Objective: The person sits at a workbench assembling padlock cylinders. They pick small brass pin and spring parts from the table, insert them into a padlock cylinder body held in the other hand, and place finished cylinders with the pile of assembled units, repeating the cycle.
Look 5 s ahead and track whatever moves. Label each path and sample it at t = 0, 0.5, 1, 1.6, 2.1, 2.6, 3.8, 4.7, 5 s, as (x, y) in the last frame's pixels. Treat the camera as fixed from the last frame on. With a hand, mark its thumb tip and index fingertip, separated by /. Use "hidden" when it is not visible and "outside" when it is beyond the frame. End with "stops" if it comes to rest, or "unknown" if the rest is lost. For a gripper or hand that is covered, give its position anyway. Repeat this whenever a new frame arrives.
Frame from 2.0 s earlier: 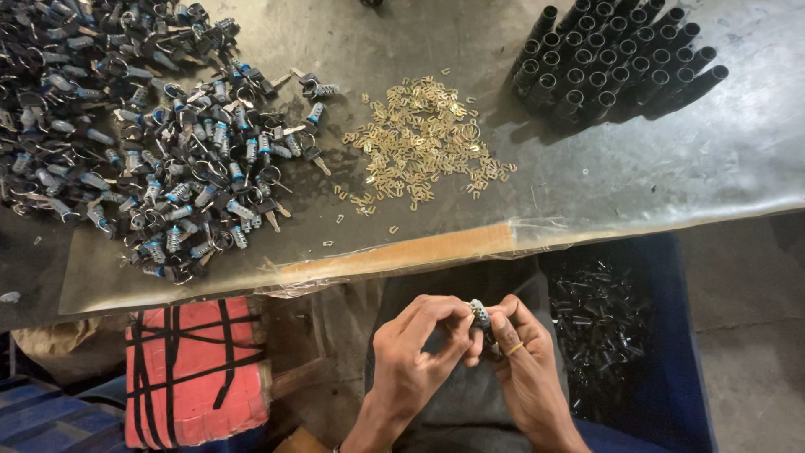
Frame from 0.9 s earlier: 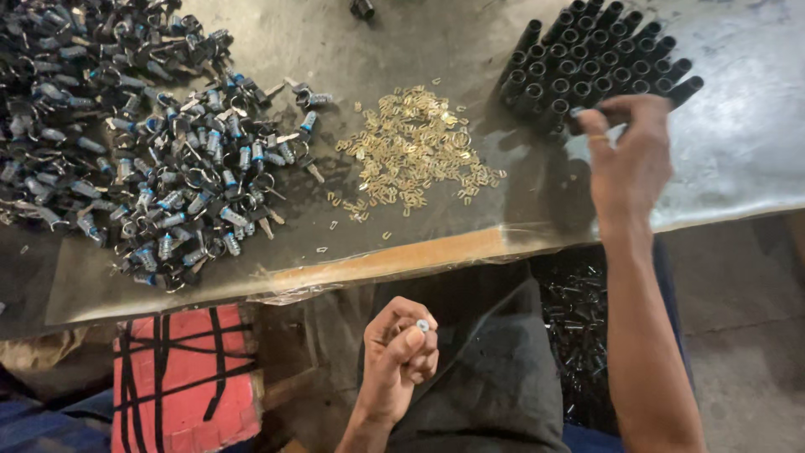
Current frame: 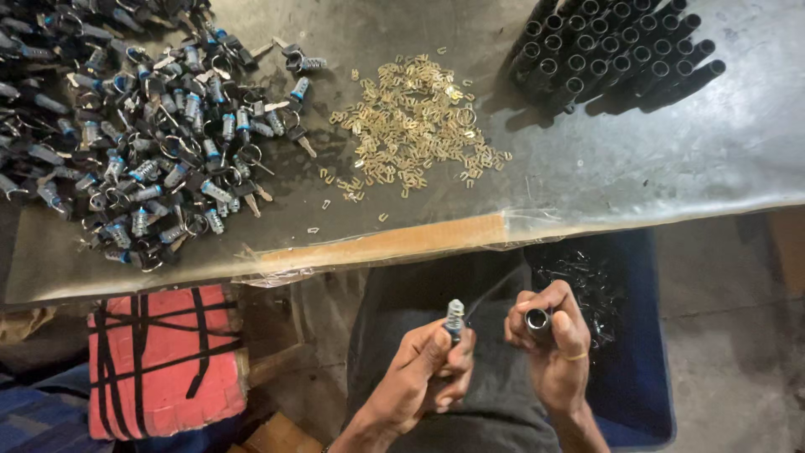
lock cylinder with keys: (454, 317) (473, 334) (483, 341) (490, 356) hidden hidden hidden hidden hidden
lock cylinder with keys: hidden hidden hidden hidden hidden (243, 165) (486, 311) (493, 326) (524, 336)
black tubular lock housing: (538, 322) (508, 335) (505, 338) (510, 355) (597, 350) hidden hidden hidden hidden
left hand: (440, 332)/(455, 361) (461, 340)/(463, 375) (469, 355)/(454, 356) (466, 374)/(473, 358) (435, 302)/(436, 280) (256, 147)/(250, 146) (446, 313)/(455, 296) (490, 334)/(487, 323) (522, 348)/(525, 339)
right hand: (564, 319)/(534, 310) (535, 318)/(522, 318) (523, 322)/(523, 325) (517, 334)/(518, 336) (606, 323)/(594, 327) (530, 313)/(526, 295) (489, 326)/(456, 307) (500, 343)/(469, 318) (516, 350)/(489, 324)

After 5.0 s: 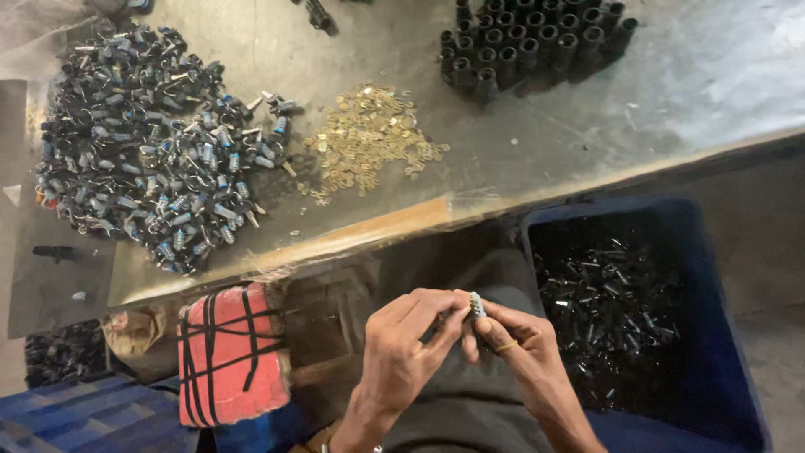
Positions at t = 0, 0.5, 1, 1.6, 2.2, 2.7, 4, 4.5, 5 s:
lock cylinder with keys: (477, 307) (503, 297) (441, 313) (404, 308) (398, 303) (444, 316) hidden hidden hidden
lock cylinder with keys: hidden hidden hidden hidden hidden hidden hidden (248, 195) (294, 217)
black tubular lock housing: (485, 86) (485, 86) (485, 86) (518, 95) (471, 264) (480, 318) hidden hidden hidden
left hand: (459, 312)/(455, 302) (488, 297)/(487, 286) (435, 317)/(446, 302) (402, 310)/(404, 306) (379, 301)/(418, 285) (424, 319)/(437, 352) (253, 210)/(234, 201) (257, 187)/(248, 190) (271, 211)/(275, 215)
right hand: (480, 323)/(461, 303) (506, 314)/(487, 291) (488, 326)/(474, 318) (509, 98)/(541, 89) (509, 266)/(511, 254) (517, 304)/(513, 307) (608, 281)/(609, 273) outside outside

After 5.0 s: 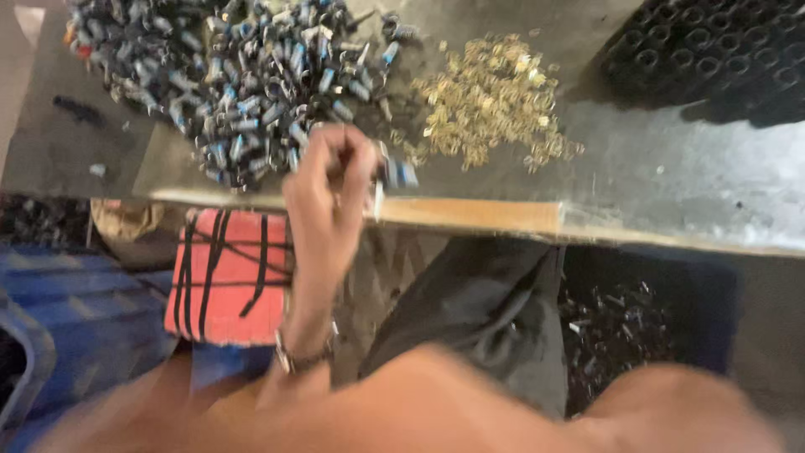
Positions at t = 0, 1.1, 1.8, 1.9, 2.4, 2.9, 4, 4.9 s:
lock cylinder with keys: (395, 172) (550, 336) (542, 295) (545, 293) (555, 284) (536, 291) (519, 301) (519, 306)
left hand: (374, 157)/(374, 162) (369, 166)/(382, 139) (444, 180)/(425, 154) (442, 192)/(418, 163) (427, 224)/(423, 213) (455, 242)/(461, 234) (501, 288)/(503, 279) (508, 307)/(508, 295)
right hand: outside (547, 348)/(539, 321) (541, 286)/(525, 268) (545, 285)/(526, 262) (552, 279)/(534, 257) (545, 281)/(526, 266) (528, 314)/(525, 303) (535, 310)/(508, 318)

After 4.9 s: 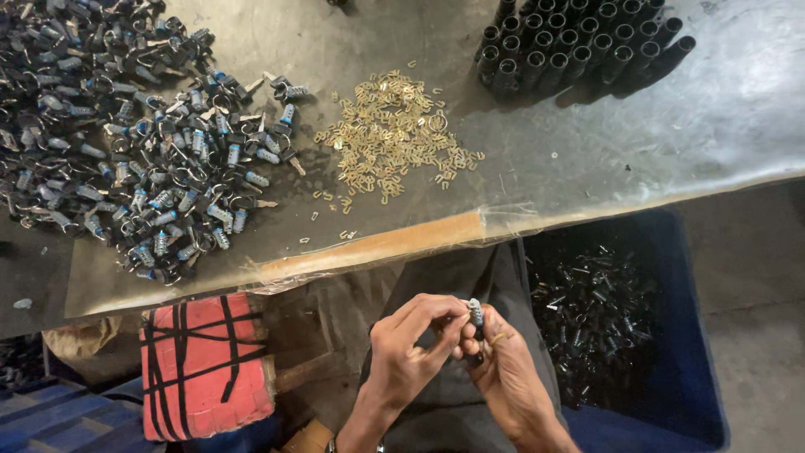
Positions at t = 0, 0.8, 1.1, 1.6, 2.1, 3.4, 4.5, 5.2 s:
lock cylinder with keys: (475, 313) (476, 338) (436, 322) (407, 305) (457, 303) hidden hidden hidden
lock cylinder with keys: (287, 115) (287, 115) (287, 115) (287, 115) (287, 115) (287, 115) (320, 160) (493, 329)
black tubular lock housing: (552, 73) (552, 73) (552, 73) (575, 101) (523, 309) (521, 348) hidden hidden
left hand: (462, 319)/(458, 308) (475, 339)/(476, 327) (436, 322)/(435, 321) (405, 305)/(417, 305) (440, 315)/(473, 304) (495, 371)/(489, 355) (328, 181)/(312, 173) (414, 262)/(397, 238)
right hand: (494, 311)/(473, 326) (489, 338)/(480, 337) (556, 137)/(570, 118) (569, 126)/(600, 88) (550, 318)/(528, 297) (531, 315)/(538, 327) (508, 327)/(508, 305) (491, 335)/(471, 320)

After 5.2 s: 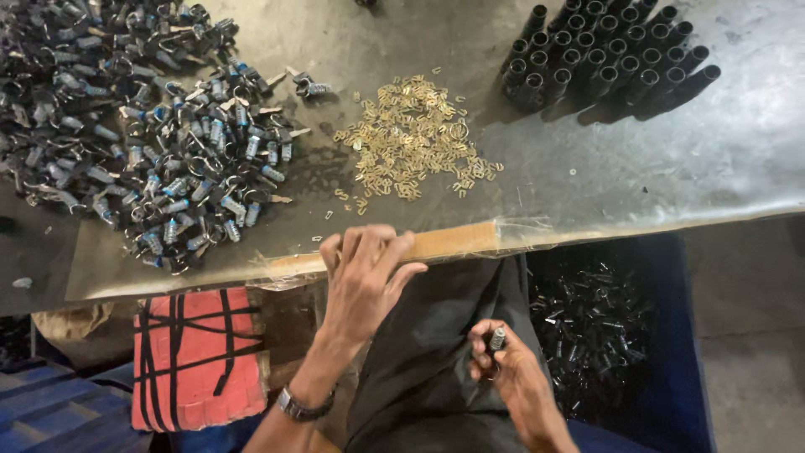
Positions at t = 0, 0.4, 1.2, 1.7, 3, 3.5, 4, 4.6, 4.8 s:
lock cylinder with keys: (497, 340) (498, 335) (492, 334) (491, 335) (442, 333) (460, 309) (472, 333) (499, 355) (497, 358)
black tubular lock housing: (531, 91) (531, 91) (531, 91) (531, 91) (541, 89) (570, 304) (541, 365) (527, 360) (523, 359)
small brass clip: hidden (457, 328) (485, 332) (484, 331) hidden hidden hidden hidden hidden
left hand: (425, 268)/(410, 243) (450, 330)/(446, 322) (476, 340)/(473, 328) (476, 337)/(473, 328) (445, 338)/(443, 333) (445, 311)/(476, 299) (446, 342)/(455, 383) (494, 371)/(478, 385) (492, 374)/(472, 374)
right hand: (495, 346)/(476, 329) (500, 346)/(489, 318) (499, 352)/(499, 349) (498, 352)/(499, 347) (520, 90)/(548, 73) (602, 320)/(577, 293) (575, 345)/(560, 346) (555, 339)/(548, 341) (550, 333)/(546, 342)

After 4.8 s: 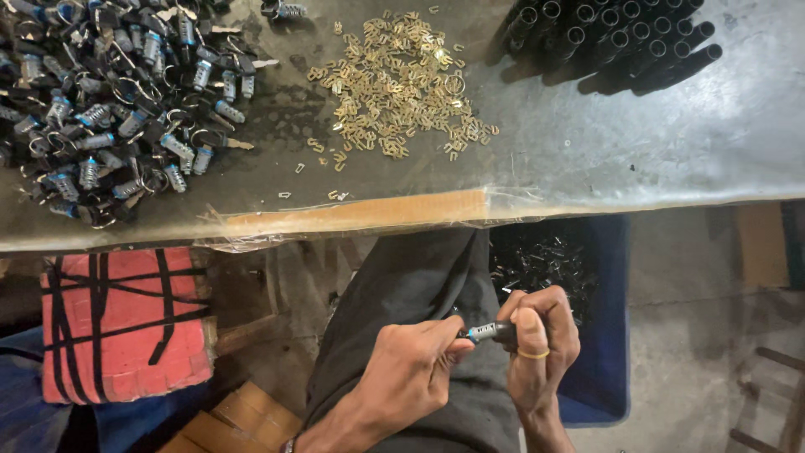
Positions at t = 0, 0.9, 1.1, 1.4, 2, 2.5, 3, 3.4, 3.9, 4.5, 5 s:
lock cylinder with keys: (229, 112) (237, 111) (238, 111) (256, 125) (451, 314) (453, 292) (469, 300) (468, 305) (471, 306) (474, 322) (415, 291)
small brass clip: hidden hidden hidden hidden hidden hidden (444, 301) (452, 307) (466, 303) hidden hidden
left hand: (469, 346)/(449, 347) (244, 116)/(225, 95) (239, 127)/(237, 103) (256, 123)/(249, 115) (335, 226)/(327, 188) (364, 284)/(371, 275) (439, 303)/(437, 299) (441, 312)/(445, 296) (457, 310)/(455, 299) (471, 331)/(469, 310) (416, 296)/(414, 287)
right hand: (531, 307)/(523, 315) (575, 292)/(578, 278) (535, 291)/(526, 276) (469, 311)/(463, 283) (437, 316)/(434, 311) (467, 296)/(439, 291) (481, 303)/(461, 298) (475, 321)/(473, 308) (470, 328)/(472, 316) (483, 337)/(487, 295) (586, 63)/(624, 35)

